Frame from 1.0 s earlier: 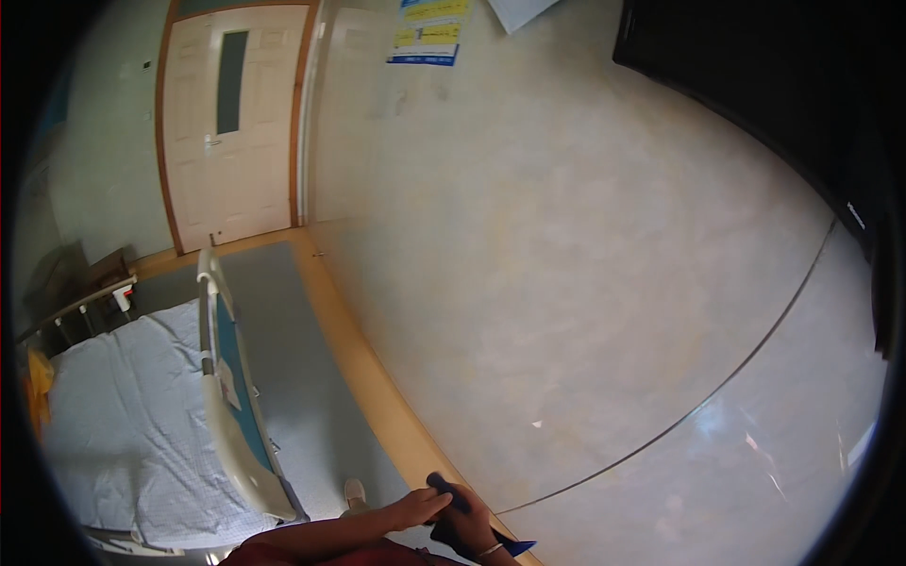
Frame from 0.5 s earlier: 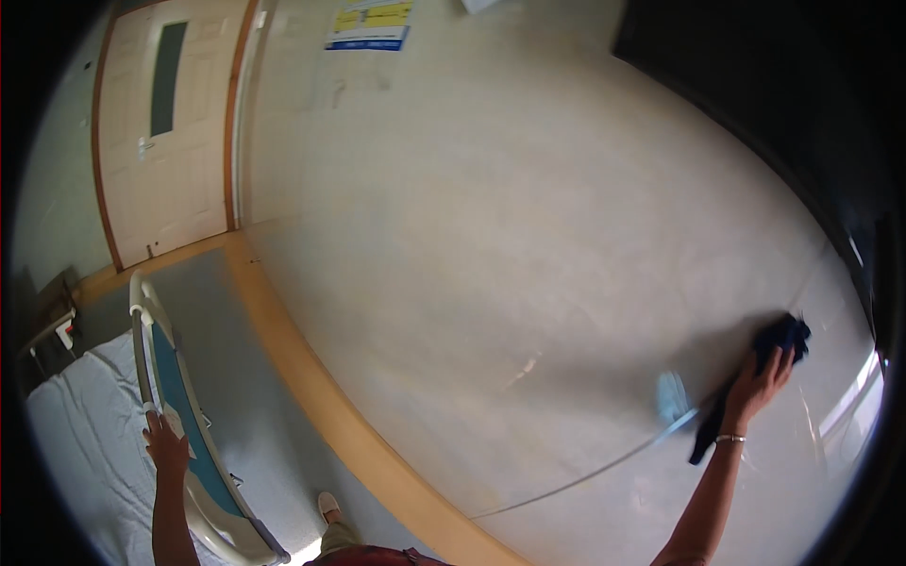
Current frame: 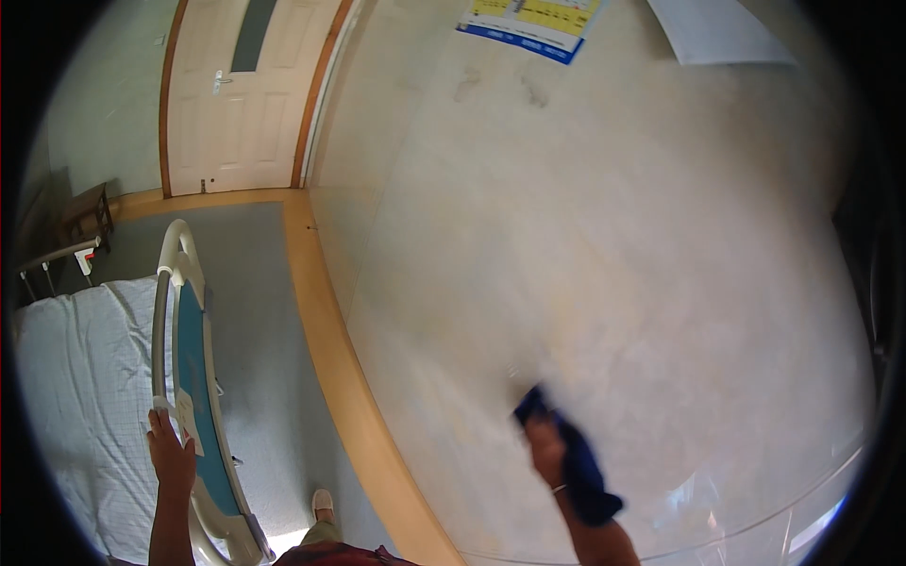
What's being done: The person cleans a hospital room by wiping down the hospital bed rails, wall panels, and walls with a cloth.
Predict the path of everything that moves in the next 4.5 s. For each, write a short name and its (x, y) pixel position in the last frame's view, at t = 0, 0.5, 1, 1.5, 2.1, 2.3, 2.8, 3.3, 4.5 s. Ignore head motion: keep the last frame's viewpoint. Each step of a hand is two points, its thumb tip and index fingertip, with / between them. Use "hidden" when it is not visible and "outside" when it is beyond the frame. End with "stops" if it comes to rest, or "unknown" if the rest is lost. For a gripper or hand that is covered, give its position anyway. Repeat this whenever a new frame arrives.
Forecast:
dark blue cloth: (573, 453) (615, 255) (605, 161) (570, 165) (587, 152) (612, 147) (570, 129) (547, 81) (554, 83)
left hand: (183, 439)/(158, 409) (174, 437)/(168, 432) (176, 444)/(170, 437) (209, 366)/(197, 364) (352, 309)/(349, 298) (363, 292)/(361, 284) (356, 276)/(364, 270) (349, 267)/(362, 261) (348, 275)/(351, 272)
right hand: (554, 442)/(546, 422) (599, 226)/(596, 203) (577, 125)/(575, 107) (548, 141)/(548, 115) (577, 158)/(575, 126) (603, 157)/(599, 122) (565, 139)/(559, 114) (552, 84)/(543, 63) (561, 90)/(552, 77)

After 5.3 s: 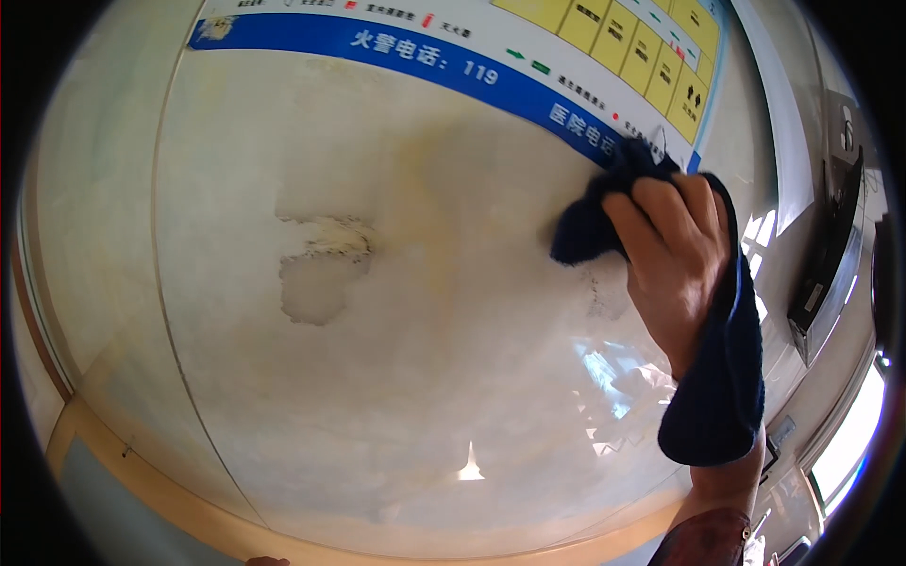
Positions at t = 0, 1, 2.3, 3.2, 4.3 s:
dark blue cloth: (694, 283) (661, 322) (670, 340) (440, 535) (471, 299)
left hand: outside outside/(303, 563) outside/(275, 556) (420, 516)/(418, 505) (524, 254)/(528, 250)
right hand: (630, 230)/(627, 205) (592, 261)/(584, 240) (609, 261)/(611, 224) (432, 506)/(415, 494) outside

